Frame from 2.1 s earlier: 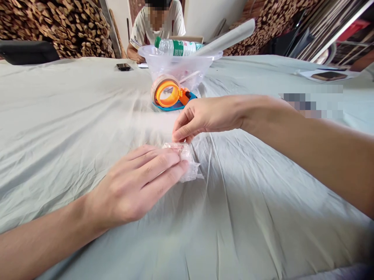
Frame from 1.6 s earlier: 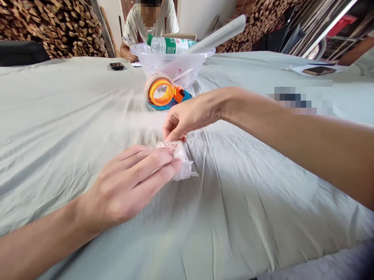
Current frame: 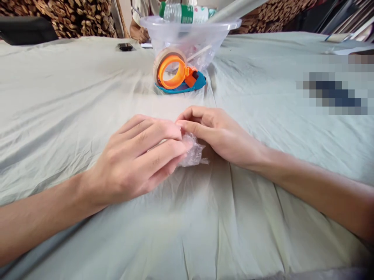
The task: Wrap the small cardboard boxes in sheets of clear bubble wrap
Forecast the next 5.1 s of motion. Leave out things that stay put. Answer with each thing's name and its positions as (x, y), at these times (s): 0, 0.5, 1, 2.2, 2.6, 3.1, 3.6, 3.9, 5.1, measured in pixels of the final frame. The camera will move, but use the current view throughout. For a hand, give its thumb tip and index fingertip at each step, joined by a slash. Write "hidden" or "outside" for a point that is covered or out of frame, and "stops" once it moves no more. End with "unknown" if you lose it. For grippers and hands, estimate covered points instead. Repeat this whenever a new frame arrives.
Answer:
small cardboard box with red label: (180, 149) (179, 147) (176, 142) (167, 125) (167, 127) (169, 128) (169, 126) (166, 122) (176, 130)
clear bubble wrap sheet: (187, 151) (184, 149) (179, 143) (167, 125) (167, 127) (169, 128) (169, 126) (166, 122) (174, 130)
left hand: (178, 147)/(187, 150) (180, 145)/(203, 127) (183, 153)/(192, 103) (170, 136)/(177, 101) (170, 138)/(178, 108) (172, 139)/(182, 109) (172, 138)/(184, 109) (171, 139)/(177, 99) (171, 141)/(187, 112)
right hand: (169, 123)/(178, 129) (178, 114)/(190, 138) (182, 139)/(171, 119) (189, 125)/(179, 128) (188, 123)/(187, 129) (189, 123)/(191, 132) (194, 121)/(193, 132) (188, 125)/(178, 122) (205, 109)/(197, 126)

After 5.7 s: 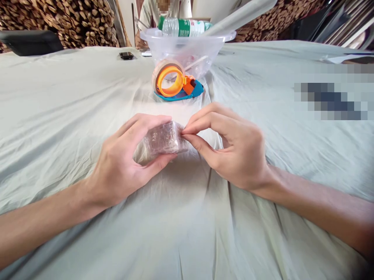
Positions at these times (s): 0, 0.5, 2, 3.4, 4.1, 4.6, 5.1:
small cardboard box with red label: (165, 138) (167, 137) (161, 131) (158, 128) (156, 130) (160, 131) (160, 129)
clear bubble wrap sheet: (165, 138) (166, 138) (163, 135) (160, 132) (160, 135) stops
strip of clear tape: hidden hidden (179, 127) (184, 121) hidden hidden hidden
left hand: (171, 150)/(179, 123) (164, 154)/(171, 123) (163, 125)/(169, 116) (168, 133)/(165, 112) (164, 137)/(159, 113) (165, 138)/(164, 111) (167, 140)/(163, 111)
right hand: (190, 130)/(185, 142) (181, 140)/(176, 139) (193, 128)/(197, 134) (191, 117)/(202, 111) outside/(336, 237) unknown

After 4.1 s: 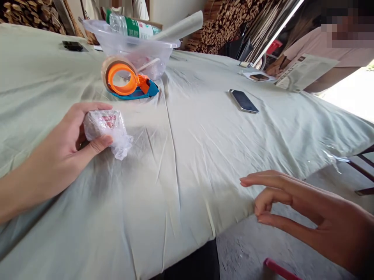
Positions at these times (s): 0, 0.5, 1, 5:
small cardboard box with red label: (105, 127) (110, 128) (111, 126) (120, 134)
clear bubble wrap sheet: (109, 132) (112, 134) (111, 133) (120, 144)
left hand: (115, 133)/(110, 109) (114, 134)/(113, 107) (118, 136)/(113, 107) (103, 150)/(96, 105)

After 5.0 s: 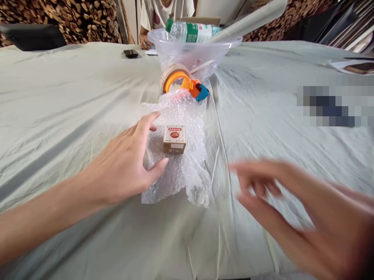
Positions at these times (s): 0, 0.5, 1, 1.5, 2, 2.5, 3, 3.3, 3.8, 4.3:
small cardboard box with red label: (175, 139) (175, 139) (175, 139) (183, 143) (182, 135) (220, 114) (230, 116) stops
clear bubble wrap sheet: (177, 152) (191, 164) (185, 159) stops
left hand: (164, 156)/(160, 115) (153, 162)/(155, 147) (147, 167)/(170, 131) (165, 164)/(166, 135) (167, 168)/(165, 133) (161, 165)/(164, 141) (163, 171)/(163, 140) (156, 163)/(164, 140) (154, 166)/(161, 138) (155, 166)/(161, 135)
right hand: (213, 179)/(214, 150) (212, 138)/(209, 120) (195, 160)/(185, 139) (189, 150)/(179, 129) (187, 145)/(179, 118) (225, 120)/(217, 104) (200, 148)/(187, 122) (194, 162)/(182, 138) (217, 122)/(213, 97) (233, 114)/(227, 99)

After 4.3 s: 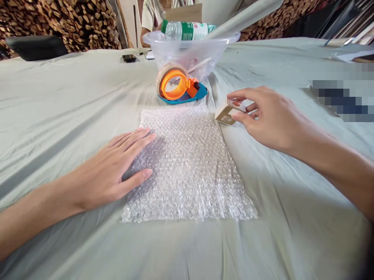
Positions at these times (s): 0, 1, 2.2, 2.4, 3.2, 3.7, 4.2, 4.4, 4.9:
small cardboard box with red label: (229, 111) (176, 138) (178, 135) (177, 135) (178, 135) (178, 135) (180, 139) stops
left hand: (149, 169)/(157, 136) (149, 165)/(149, 128) (145, 154)/(144, 129) (145, 153)/(144, 128) (152, 151)/(156, 135) (161, 141)/(167, 129) (157, 141)/(171, 129) (165, 135)/(177, 128) (179, 129)/(182, 122)
right hand: (233, 112)/(225, 96) (187, 148)/(177, 123) (187, 146)/(177, 124) (188, 143)/(182, 116) (209, 130)/(212, 104) (202, 129)/(194, 117) (188, 151)/(179, 135) (190, 142)/(179, 139) (197, 141)/(176, 145)

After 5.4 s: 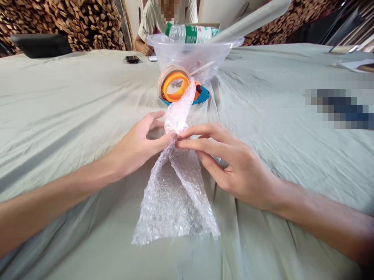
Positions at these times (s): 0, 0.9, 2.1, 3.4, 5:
clear bubble wrap sheet: (177, 171) (186, 178) (176, 177) (182, 143) (184, 143)
left hand: (177, 131)/(168, 114) (188, 137)/(187, 134) (164, 150)/(177, 140) (186, 143)/(177, 121) (183, 143)/(181, 143)
right hand: (203, 149)/(176, 151) (193, 143)/(187, 114) (187, 155)/(179, 127) (186, 152)/(186, 154) unknown

